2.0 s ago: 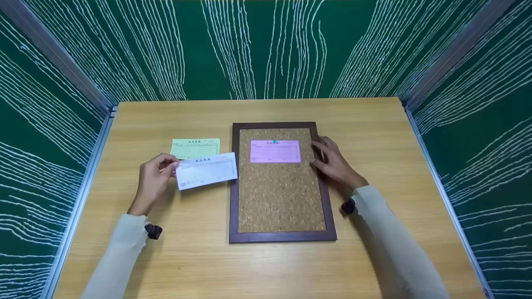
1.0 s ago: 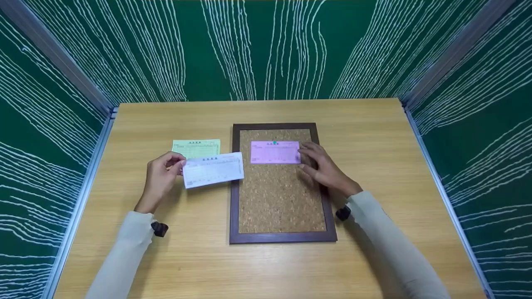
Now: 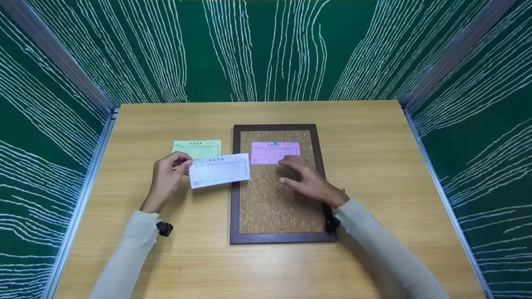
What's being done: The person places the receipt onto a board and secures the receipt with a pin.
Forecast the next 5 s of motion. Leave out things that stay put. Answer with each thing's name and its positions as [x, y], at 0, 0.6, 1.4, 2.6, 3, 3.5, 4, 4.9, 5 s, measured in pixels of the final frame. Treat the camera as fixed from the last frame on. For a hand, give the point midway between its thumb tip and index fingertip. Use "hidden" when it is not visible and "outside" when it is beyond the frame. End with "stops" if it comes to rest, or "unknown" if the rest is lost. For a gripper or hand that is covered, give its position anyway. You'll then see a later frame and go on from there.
white paper receipt: [219, 170] [225, 170] [229, 171] [236, 169] [241, 167] [249, 166] [256, 166] [266, 166] [267, 166]
left hand: [202, 160] [209, 160] [213, 160] [220, 158] [225, 157] [232, 157] [239, 157] [249, 157] [251, 157]
right hand: [290, 169] [279, 173] [269, 177] [275, 175] [280, 174] [287, 173] [294, 172] [304, 171] [305, 171]

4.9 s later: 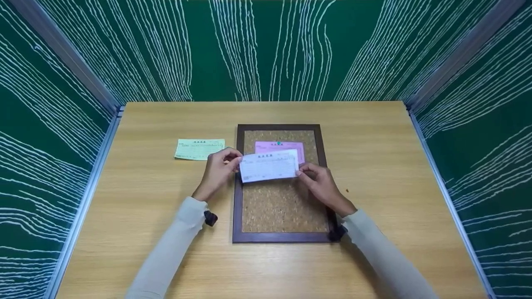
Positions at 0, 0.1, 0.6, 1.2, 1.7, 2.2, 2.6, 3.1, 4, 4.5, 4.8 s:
white paper receipt: [269, 165] [271, 166] [275, 166] [276, 169] [279, 171] [281, 174] [282, 176] stops
left hand: [253, 157] [254, 156] [260, 156] [262, 158] [266, 161] [269, 162] stops
right hand: [307, 171] [309, 172] [313, 173] [314, 178] [315, 181] [317, 183] stops

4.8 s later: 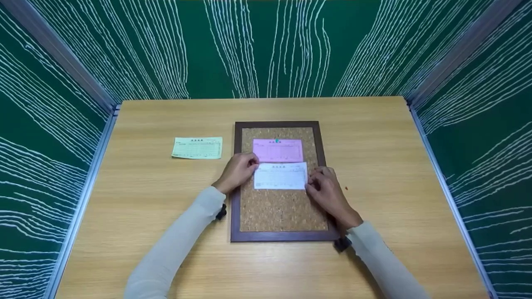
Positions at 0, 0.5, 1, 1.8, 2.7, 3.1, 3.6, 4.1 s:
right hand: [318, 183] [318, 183] [318, 182] [318, 182] [328, 172] [334, 168] [334, 168] [339, 170]

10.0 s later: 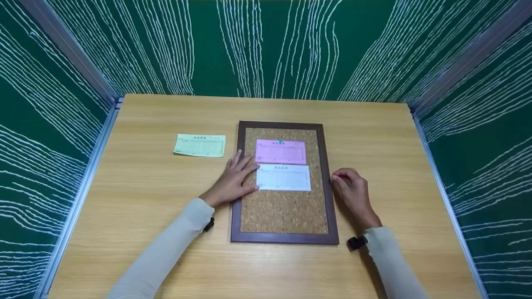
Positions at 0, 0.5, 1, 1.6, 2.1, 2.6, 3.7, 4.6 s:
small red pushpin: [332, 176] [326, 175] [318, 173] [310, 171] [306, 170] [300, 171] [289, 170] [284, 166]
right hand: [344, 174] [339, 173] [329, 170] [322, 169] [318, 168] [311, 168] [301, 168] [296, 164]

